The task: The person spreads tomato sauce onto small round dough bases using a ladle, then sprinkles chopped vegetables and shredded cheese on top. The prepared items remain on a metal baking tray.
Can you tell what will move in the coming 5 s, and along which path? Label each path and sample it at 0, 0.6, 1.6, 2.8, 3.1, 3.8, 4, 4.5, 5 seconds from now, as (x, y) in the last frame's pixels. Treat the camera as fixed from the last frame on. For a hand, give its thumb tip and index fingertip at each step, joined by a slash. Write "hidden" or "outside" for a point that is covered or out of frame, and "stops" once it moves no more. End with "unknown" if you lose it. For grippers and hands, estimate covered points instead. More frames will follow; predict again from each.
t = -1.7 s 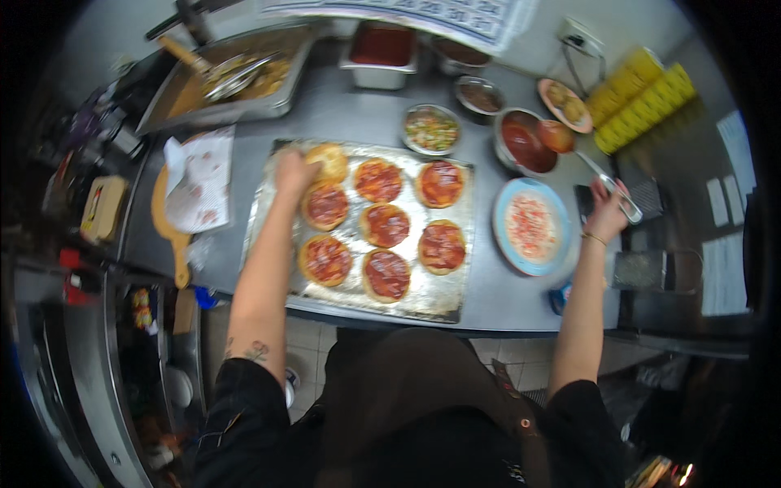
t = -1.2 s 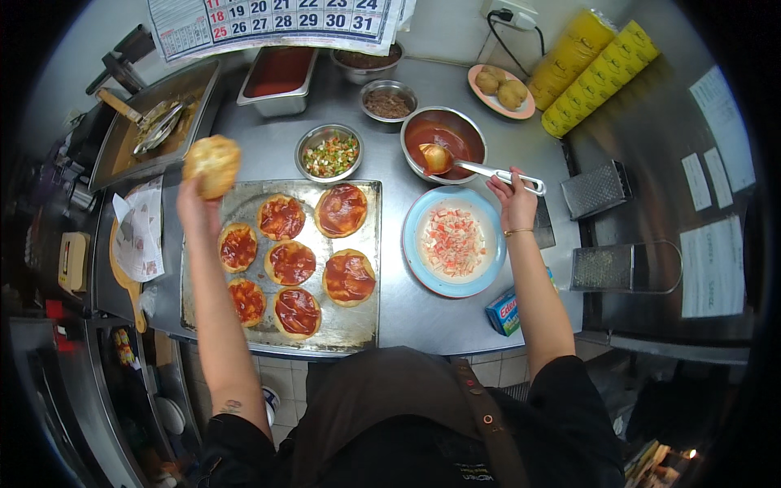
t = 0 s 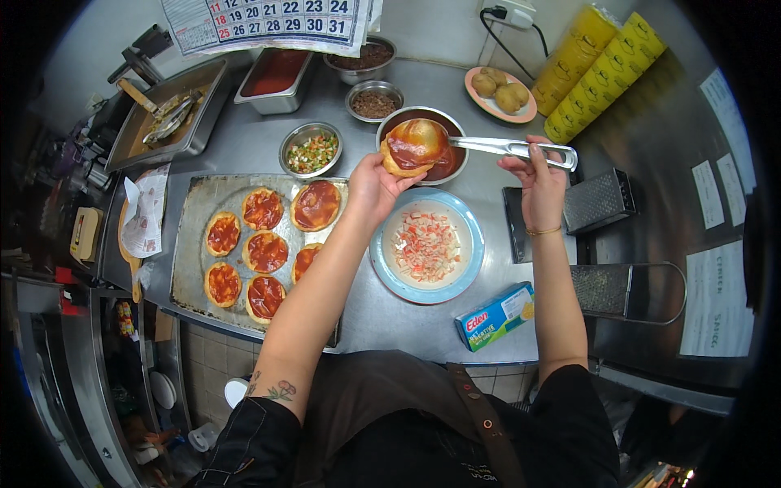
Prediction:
metal ladle: (473, 144) (472, 146) (472, 148) (479, 143) (475, 139) (479, 131) (479, 131) (476, 130) (474, 125)
small round pizza base: (408, 155) (404, 163) (399, 170) (390, 170) (392, 167) (392, 143) (397, 146) (397, 147) (409, 147)
left hand: (384, 154)/(406, 147) (377, 164)/(398, 159) (373, 171)/(392, 167) (358, 166)/(381, 162) (358, 165)/(380, 158) (354, 145)/(373, 132) (358, 140)/(381, 132) (360, 139)/(385, 138) (371, 149)/(396, 139)
right hand: (536, 146)/(527, 139) (531, 141)/(523, 134) (532, 142)/(523, 135) (543, 148)/(533, 138) (541, 146)/(532, 137) (550, 149)/(542, 137) (554, 136)/(544, 124) (550, 126)/(539, 116) (545, 121)/(534, 110)

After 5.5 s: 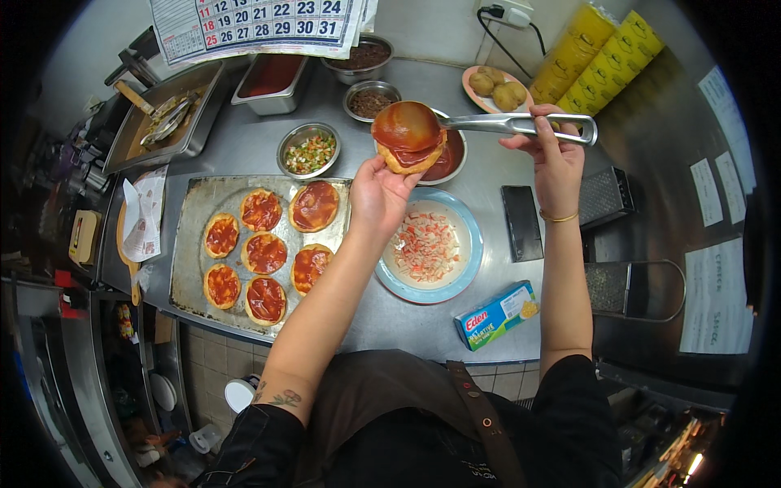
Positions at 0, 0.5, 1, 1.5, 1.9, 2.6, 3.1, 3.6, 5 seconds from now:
metal ladle: (476, 123) (478, 124) (480, 128) (472, 152) (438, 78) stops
round steel bowl of tomato sauce: (423, 148) (423, 148) (423, 148) (423, 148) (417, 142) (422, 68) stops
small round pizza base: (410, 146) (411, 146) (419, 159) (374, 171) (335, 209) (323, 277) (248, 243) (269, 165) (291, 160)
left hand: (382, 156)/(403, 139) (383, 156)/(405, 141) (386, 168)/(408, 155) (341, 185)/(360, 171) (303, 223)/(319, 206) (288, 293)/(304, 274) (225, 261)/(238, 245) (247, 172)/(265, 165) (270, 163)/(289, 157)
right hand: (543, 120)/(532, 111) (549, 125)/(538, 114) (547, 126)/(537, 115) (514, 152)/(511, 148) (458, 163)/(456, 163) (433, 104)/(433, 100) (320, 153)/(314, 144) (322, 127)/(325, 121) (284, 157)/(279, 152)

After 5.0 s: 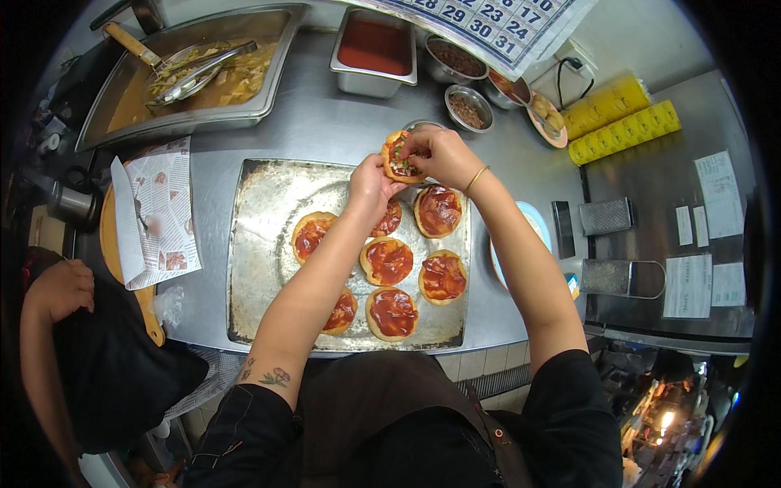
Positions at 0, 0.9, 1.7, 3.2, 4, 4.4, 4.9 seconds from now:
small round pizza base: (404, 156) (404, 158) (355, 166) (266, 202) stops
small round pizza base: (314, 237) (314, 237) (314, 237) (321, 241) (393, 149) (407, 148) (403, 148)
left hand: (381, 155)/(400, 152) (376, 159)/(396, 154) (318, 170)/(336, 164) (296, 246)/(293, 239) (369, 151)/(373, 149) (388, 149)/(400, 148) (385, 153)/(398, 151)
right hand: (415, 155)/(408, 147) (419, 153)/(411, 146) (440, 144)/(434, 137) (425, 154)/(421, 142) (434, 128)/(429, 119) (419, 144)/(413, 135) (414, 155)/(409, 148)

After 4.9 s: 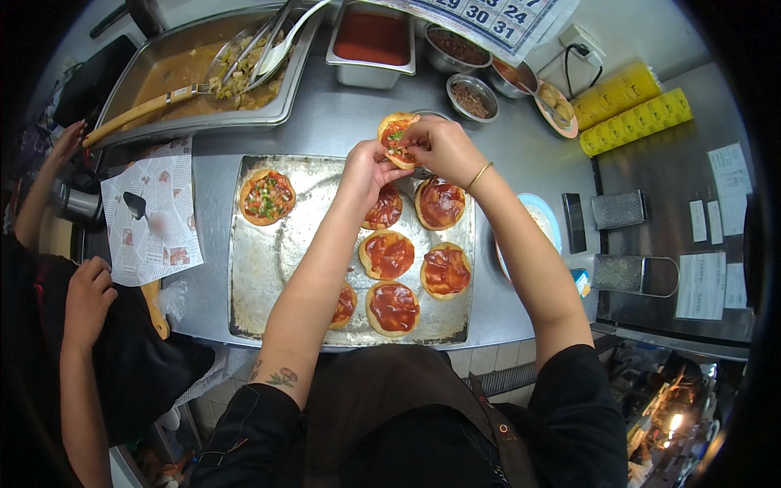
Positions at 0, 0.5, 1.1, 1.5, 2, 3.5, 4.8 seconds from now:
small round pizza base: (402, 139) (385, 140) (390, 144) (395, 150) (395, 153) (317, 233) (317, 233)
small round pizza base: (382, 207) (382, 207) (382, 207) (382, 207) (382, 207) (382, 207) (394, 144)
left hand: (383, 145)/(397, 142) (362, 149)/(375, 146) (371, 149)/(373, 146) (379, 155)/(391, 150) (380, 156)/(389, 153) (327, 209)/(324, 198) (367, 134)/(375, 133)
right hand: (413, 146)/(408, 138) (437, 141)/(432, 133) (419, 132)/(414, 125) (407, 146)/(401, 139) (411, 142)/(405, 136) (433, 152)/(427, 141) (420, 128)/(414, 117)

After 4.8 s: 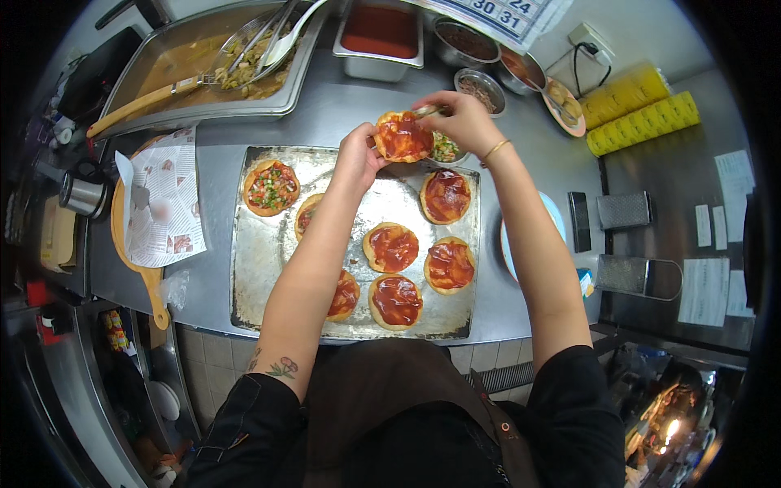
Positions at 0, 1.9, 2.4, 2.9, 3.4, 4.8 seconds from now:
small round pizza base: (403, 137) (396, 152) (381, 176) (414, 202) stops
small round pizza base: (445, 195) (445, 195) (445, 195) (445, 195) (451, 194) (431, 142)
left hand: (376, 126)/(384, 126) (373, 143)/(390, 140) (364, 152)/(366, 154) (395, 167)/(387, 169) (433, 200)/(417, 188) (409, 151)/(404, 144)
right hand: (429, 122)/(423, 110) (416, 159)/(409, 154) (456, 130)/(451, 120) (434, 147)/(427, 128) (443, 130)/(441, 122) (450, 122)/(438, 109)

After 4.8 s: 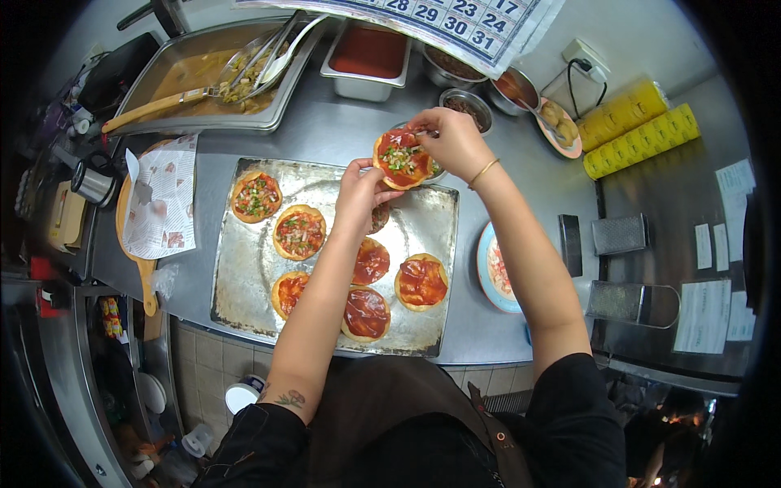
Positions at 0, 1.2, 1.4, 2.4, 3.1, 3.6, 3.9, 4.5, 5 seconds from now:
small round pizza base: (403, 159) (399, 169) (376, 165) (400, 171) (404, 174) (396, 168) (409, 183) (434, 220) (434, 220)
left hand: (381, 167)/(380, 161) (378, 178)/(377, 172) (358, 178)/(356, 172) (382, 177)/(379, 172) (385, 182)/(384, 175) (375, 180)/(377, 173) (387, 191)/(387, 185) (393, 208)/(392, 191) (345, 259)/(330, 259)
right hand: (421, 139)/(411, 127) (416, 144)/(410, 137) (424, 148)/(418, 140) (401, 159)/(394, 153) (417, 166)/(411, 157) (415, 178)/(407, 171) (427, 148)/(421, 141) (420, 163)/(411, 152) (423, 170)/(409, 156)

